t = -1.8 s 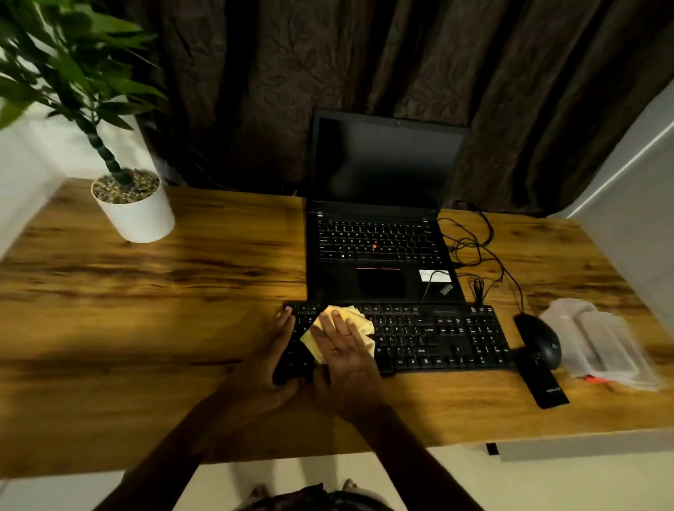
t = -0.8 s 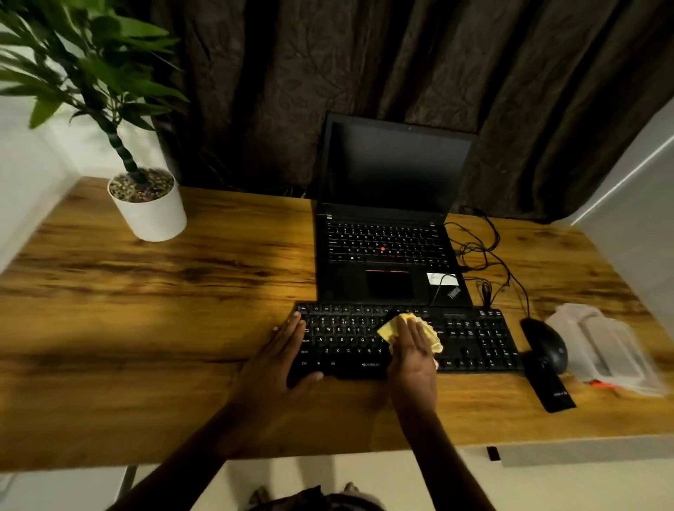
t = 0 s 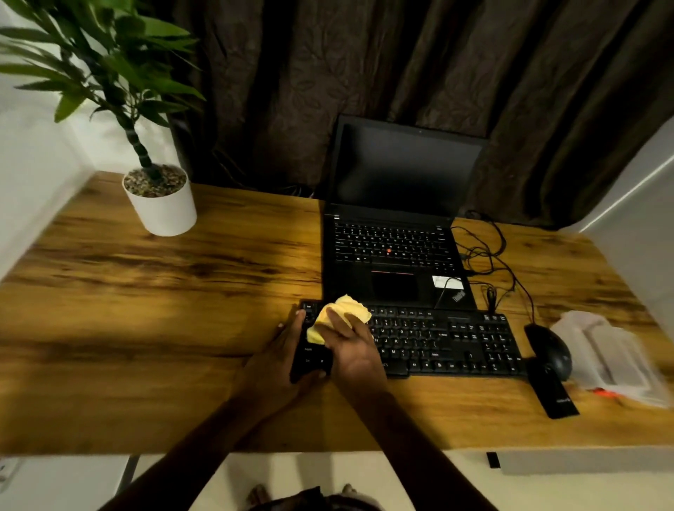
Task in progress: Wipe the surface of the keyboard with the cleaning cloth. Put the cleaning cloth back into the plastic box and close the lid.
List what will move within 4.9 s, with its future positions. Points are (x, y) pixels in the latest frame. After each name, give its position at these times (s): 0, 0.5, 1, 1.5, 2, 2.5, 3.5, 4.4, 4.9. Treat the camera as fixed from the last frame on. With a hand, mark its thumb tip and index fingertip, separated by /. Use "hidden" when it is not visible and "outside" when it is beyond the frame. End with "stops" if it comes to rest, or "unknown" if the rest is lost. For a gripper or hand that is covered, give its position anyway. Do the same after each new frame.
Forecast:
yellow cleaning cloth: (339, 317) (416, 332) (394, 341) (381, 338) (469, 340) (604, 342) outside outside outside
left hand: (327, 368)/(299, 309) (326, 371)/(300, 310) (327, 371)/(303, 311) (337, 335)/(340, 302) (414, 317)/(419, 309) (492, 353)/(483, 320) (558, 323)/(554, 317) (598, 351)/(585, 353) (597, 367)/(578, 361)
right hand: (323, 363)/(320, 330) (391, 352)/(388, 335) (368, 375)/(360, 343) (372, 344)/(367, 323) (447, 315)/(430, 312) (512, 321)/(501, 313) (606, 334)/(592, 323) (597, 378)/(606, 371) (598, 367)/(601, 348)

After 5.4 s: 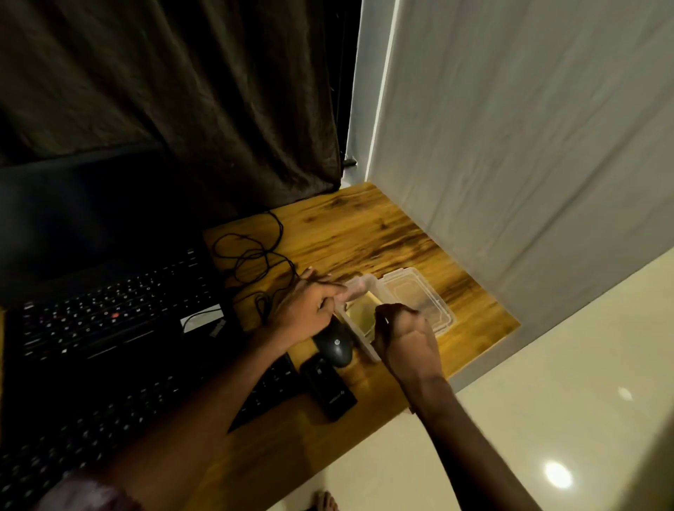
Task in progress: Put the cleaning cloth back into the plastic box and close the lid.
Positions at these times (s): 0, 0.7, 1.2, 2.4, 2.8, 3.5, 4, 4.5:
yellow cleaning cloth: (364, 315) (378, 318) stops
flat black rectangular case: (329, 387) (322, 385) (370, 311) (367, 329) stops
clear plastic lid: (418, 301) (418, 301) (418, 301) (412, 295) (384, 279) (375, 313) (375, 315) (377, 319)
left hand: (329, 295)/(350, 289) (304, 331)/(341, 295) (325, 331)/(346, 293) (343, 333)/(348, 298) (343, 327)/(347, 296) (341, 305)/(338, 285) (351, 309)/(348, 302) (356, 307)/(358, 277)
right hand: (377, 322)/(374, 318) (315, 390)/(329, 348) (368, 319)/(376, 297) (429, 307)/(433, 294) (397, 303)/(396, 282) (362, 356)/(367, 334) (364, 359)/(364, 342) (387, 364)/(379, 340)

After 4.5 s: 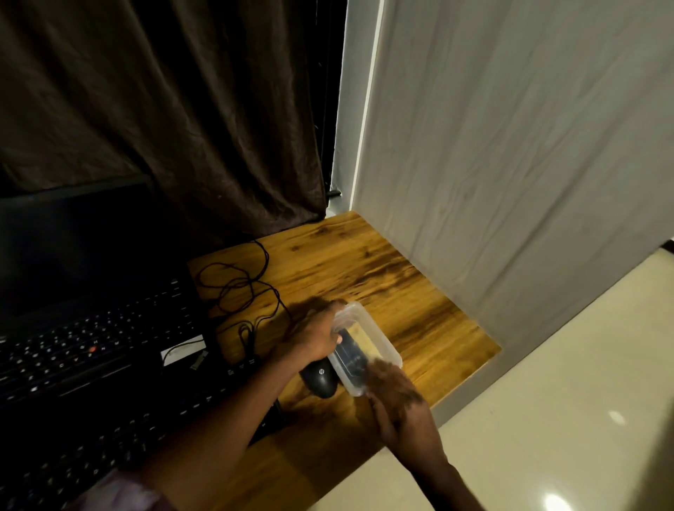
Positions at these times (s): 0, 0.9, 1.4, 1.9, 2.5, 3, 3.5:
left hand: (340, 335)/(342, 305) (364, 350)/(344, 304) (357, 351)/(341, 309) (354, 343)/(335, 308) (342, 336)/(332, 322) (347, 333)/(338, 313) (322, 327)/(312, 303)
right hand: (371, 393)/(363, 368) (396, 364)/(390, 371) (391, 381)/(396, 352) (385, 378)/(381, 354) (387, 379)/(379, 356) (386, 382)/(376, 356) (391, 372)/(378, 348)

